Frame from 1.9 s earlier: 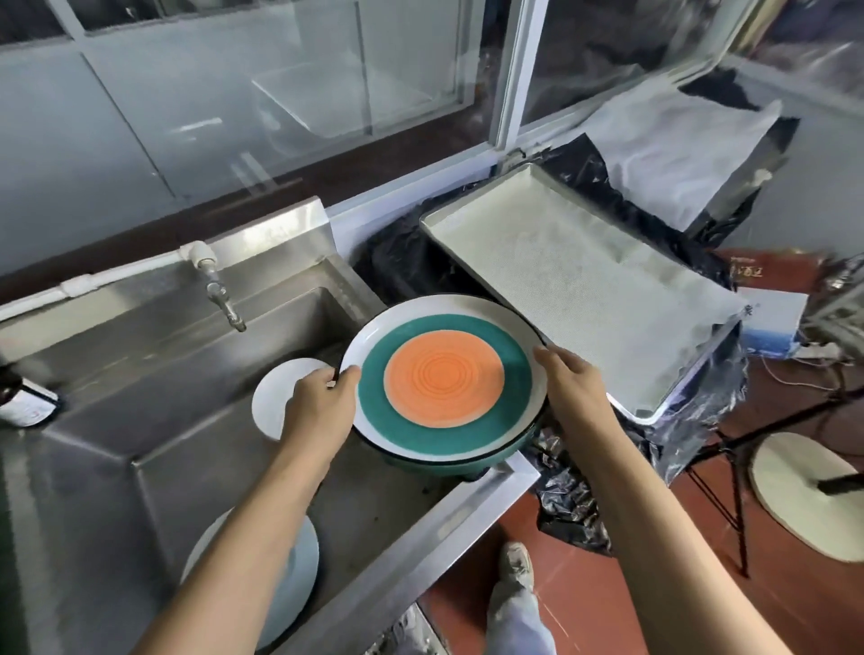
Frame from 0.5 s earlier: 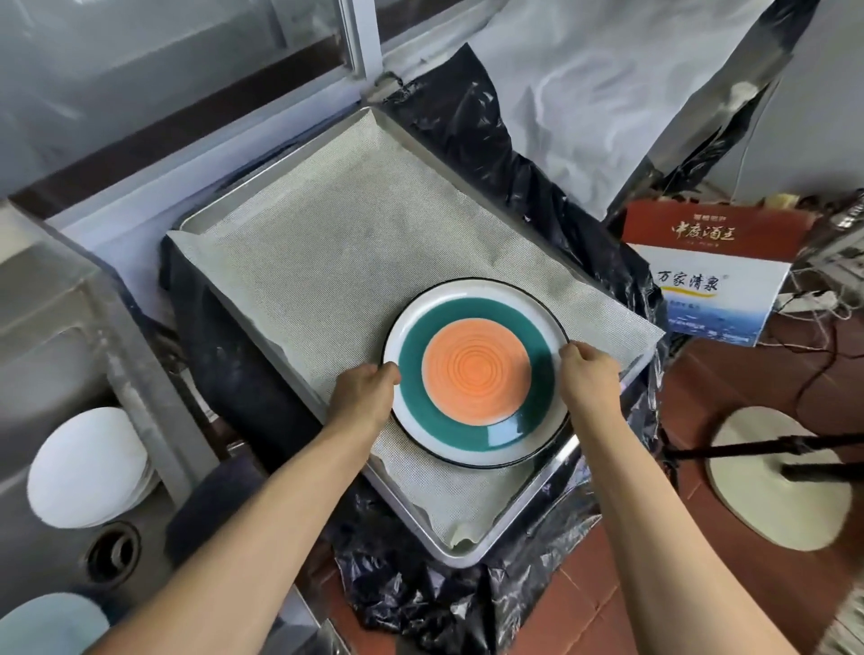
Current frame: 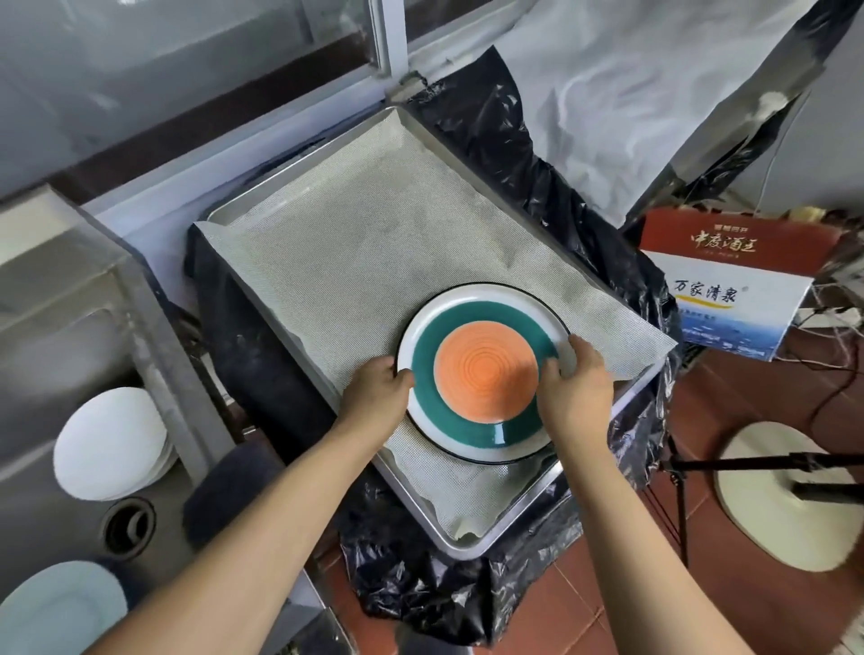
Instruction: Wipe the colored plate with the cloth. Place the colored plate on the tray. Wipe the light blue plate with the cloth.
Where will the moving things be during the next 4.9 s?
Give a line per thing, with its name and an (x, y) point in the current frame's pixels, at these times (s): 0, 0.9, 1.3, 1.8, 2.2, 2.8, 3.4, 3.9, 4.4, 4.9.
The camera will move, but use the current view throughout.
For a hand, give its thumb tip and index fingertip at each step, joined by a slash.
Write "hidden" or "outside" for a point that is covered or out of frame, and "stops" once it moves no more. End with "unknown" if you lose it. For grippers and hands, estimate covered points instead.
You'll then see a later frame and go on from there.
teal and orange plate with white rim: (486, 371) (498, 353) stops
light blue deep plate: (61, 614) (61, 614) (61, 614) (61, 614) (61, 614) (62, 644) (88, 619) (67, 626) outside outside
left hand: (411, 376)/(414, 388) (65, 534)/(86, 501) outside outside outside outside outside outside outside outside
right hand: (555, 367)/(555, 355) (184, 449)/(161, 423) outside outside (22, 600)/(8, 599) (91, 577)/(96, 565) (126, 547)/(137, 542) (124, 561)/(127, 570) (83, 599)/(88, 597) (44, 600)/(42, 602)

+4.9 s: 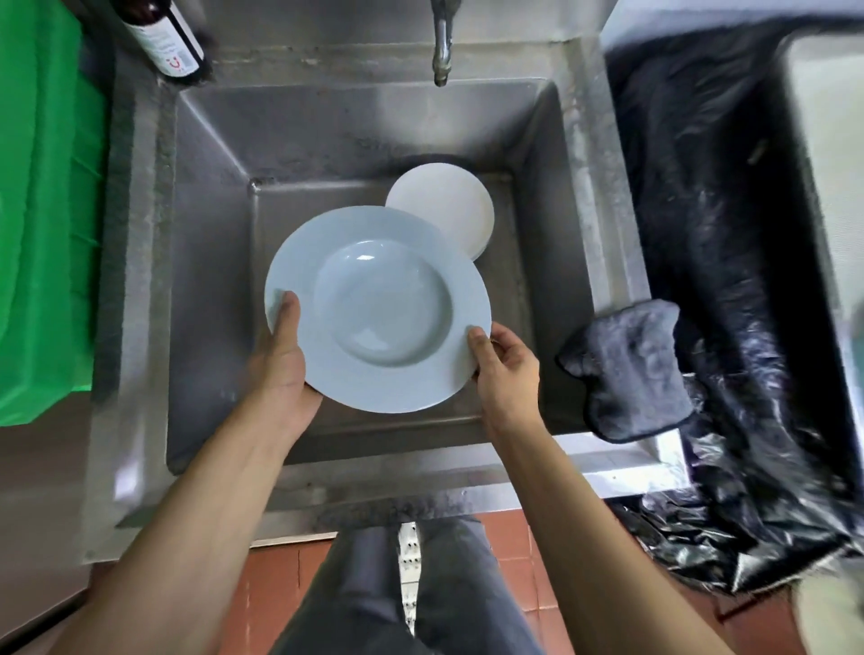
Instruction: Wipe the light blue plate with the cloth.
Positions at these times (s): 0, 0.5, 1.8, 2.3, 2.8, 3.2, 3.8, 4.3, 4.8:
light blue deep plate: (379, 308) (411, 288) (412, 265) (418, 120) (397, 113) (347, 69) (449, 172) (434, 46) (324, 8)
dark gray cloth: (630, 371) (630, 371) (480, 184) (392, 200) (442, 133) (423, 249) outside (328, 39) (385, 223)
left hand: (294, 289)/(307, 291) (317, 272)/(332, 284) (323, 182)/(338, 254) (258, 26)/(290, 144) (235, 17)/(285, 130) outside/(223, 68) (258, 19)/(245, 175) outside/(236, 5) outside
right hand: (476, 328)/(470, 328) (506, 327)/(500, 326) (487, 235)/(485, 160) (397, 282)/(369, 175) (407, 195)/(430, 53) (413, 311)/(413, 223) (398, 30)/outside (318, 138)/outside (357, 274)/(329, 144)

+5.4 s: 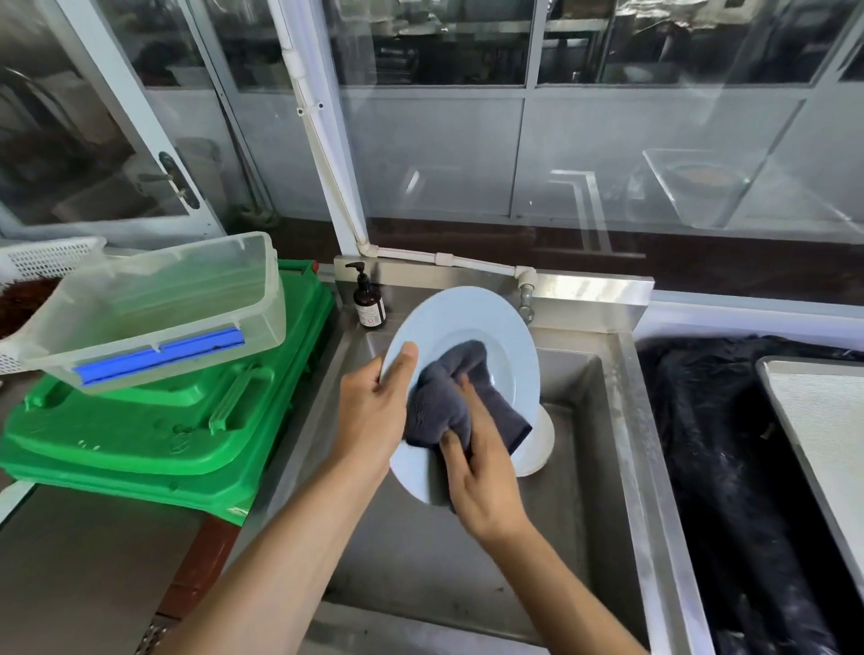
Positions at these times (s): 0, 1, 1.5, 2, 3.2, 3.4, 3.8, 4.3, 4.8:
light blue deep plate: (463, 385) (465, 367) (470, 361) (470, 361) (496, 396) (481, 382) (482, 370) (471, 353) (503, 401)
dark gray cloth: (459, 402) (539, 322) (452, 432) (448, 443) (508, 307) (544, 324) (496, 441) (508, 432) (607, 444)
left hand: (414, 343)/(426, 356) (401, 321)/(420, 336) (403, 319)/(418, 334) (408, 322)/(423, 332) (434, 330)/(440, 361) (425, 321)/(434, 351) (423, 322)/(439, 335) (421, 302)/(441, 334) (402, 375)/(415, 387)
right hand: (447, 417)/(453, 369) (529, 348)/(538, 305) (435, 465)/(428, 400) (441, 483)/(434, 419) (495, 332)/(493, 277) (534, 352)/(532, 303) (475, 477)/(475, 414) (504, 444)/(494, 416) (567, 415)/(574, 429)

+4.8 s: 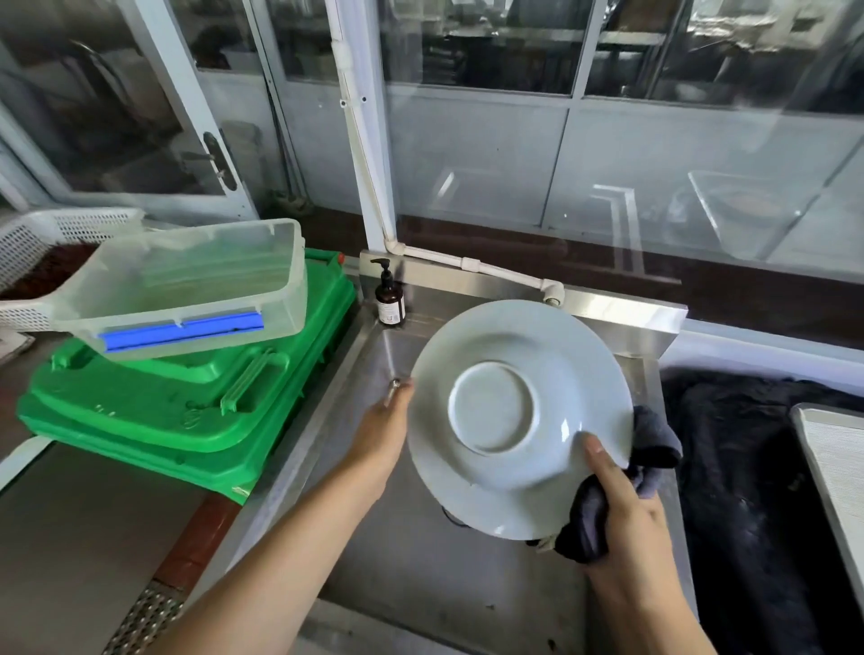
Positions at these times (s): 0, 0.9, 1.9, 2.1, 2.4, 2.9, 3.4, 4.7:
light blue deep plate: (517, 419) (512, 420) (490, 355) (485, 383) (489, 396) (486, 429) (476, 458) (479, 412)
dark gray cloth: (624, 479) (621, 420) (480, 420) (498, 475) (572, 444) (525, 351) (503, 382) (516, 357)
left hand: (416, 379)/(428, 392) (441, 336)/(462, 370) (426, 323)/(441, 348) (410, 309)/(423, 336) (419, 305)/(435, 322) (455, 320)/(472, 353) (451, 324)/(469, 351) (426, 313)/(435, 335)
right hand: (583, 443)/(590, 458) (612, 415)/(602, 396) (434, 478)/(441, 417) (464, 521)/(466, 465) (562, 447)/(551, 427) (497, 388)/(507, 318) (467, 416)/(478, 345) (506, 361)/(503, 317)

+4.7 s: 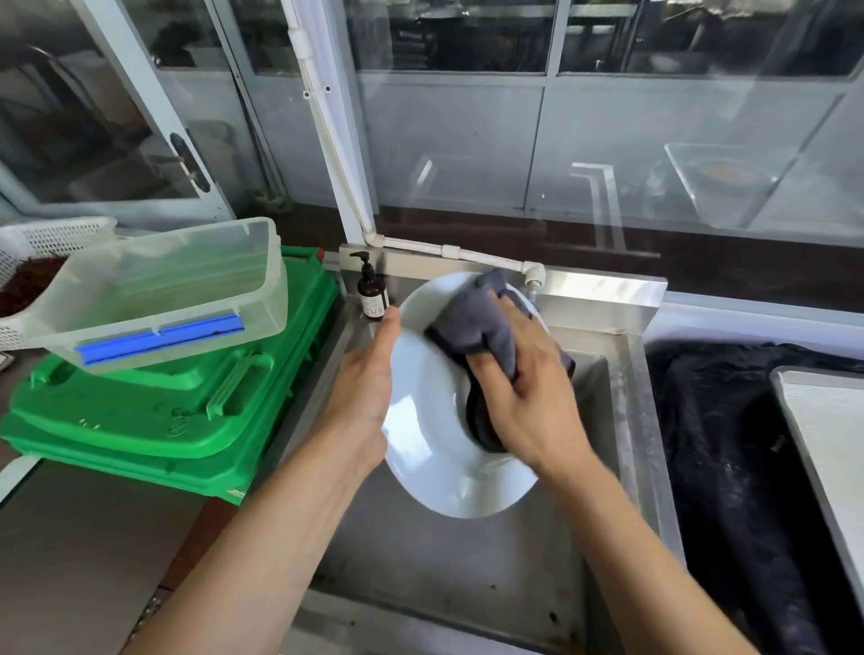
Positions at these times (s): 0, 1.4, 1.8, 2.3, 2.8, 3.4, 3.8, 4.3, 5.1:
light blue deep plate: (459, 398) (474, 359) (462, 400) (496, 471) (548, 461) (492, 450) (514, 480) (653, 561) outside
dark gray cloth: (486, 340) (426, 479) (556, 513) (661, 561) (681, 575) stops
left hand: (398, 303)/(411, 325) (384, 297)/(414, 323) (392, 329)/(409, 350) (449, 381)/(456, 405) (532, 472)/(496, 506) (501, 585)/(501, 482) (447, 420)/(444, 421) (570, 478)/(585, 487) outside
right hand: (481, 346)/(476, 302) (396, 522)/(395, 458) (559, 516)/(557, 490) (625, 596)/(657, 554) (645, 416)/(608, 448) (592, 476)/(579, 482) (633, 521)/(614, 521) (829, 654)/(834, 649) outside

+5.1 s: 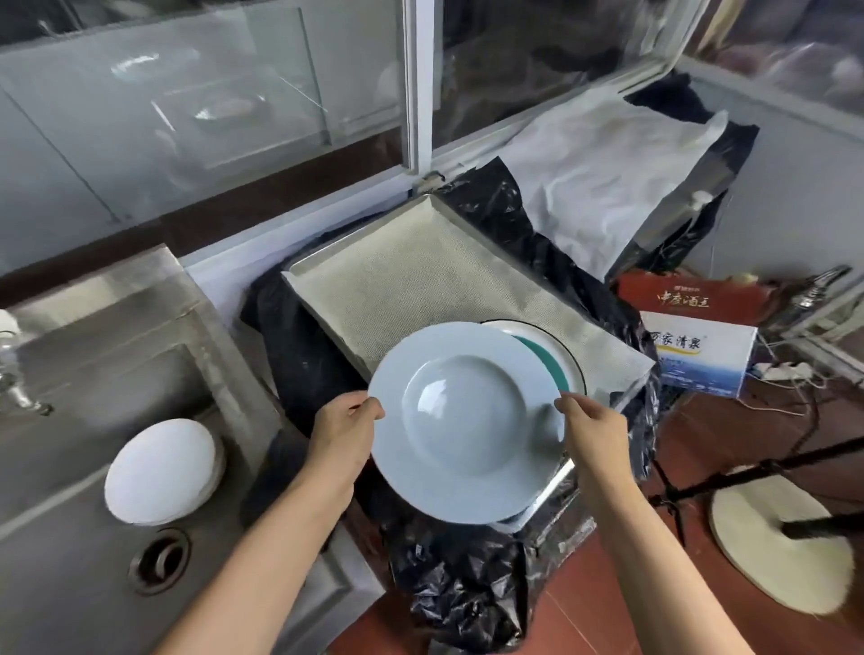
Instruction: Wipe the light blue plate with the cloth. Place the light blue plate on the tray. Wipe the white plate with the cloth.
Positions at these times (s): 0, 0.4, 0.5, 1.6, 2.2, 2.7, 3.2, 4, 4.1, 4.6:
light blue deep plate: (466, 420) (509, 390) (515, 388) (519, 385) (519, 385) hidden hidden hidden hidden hidden
small white plate: (161, 470) (161, 470) (161, 470) (161, 470) (161, 470) (161, 470) (161, 470) (163, 471) (163, 472) (138, 499)
left hand: (381, 410)/(394, 408) (448, 389)/(448, 389) (454, 387)/(455, 385) (429, 383)/(435, 368) (233, 474)/(245, 442) (1, 606)/(25, 568) (61, 566)/(66, 542) (118, 513)/(111, 495) (118, 513)/(112, 496) (89, 549)/(76, 535)
right hand: (562, 400)/(553, 391) (587, 373)/(577, 367) (588, 370)/(578, 364) (503, 368)/(498, 350) (310, 423)/(295, 406) (124, 542)/(111, 521) (150, 508)/(139, 500) (209, 444)/(210, 434) (210, 445)/(207, 437) (189, 462)/(185, 455)

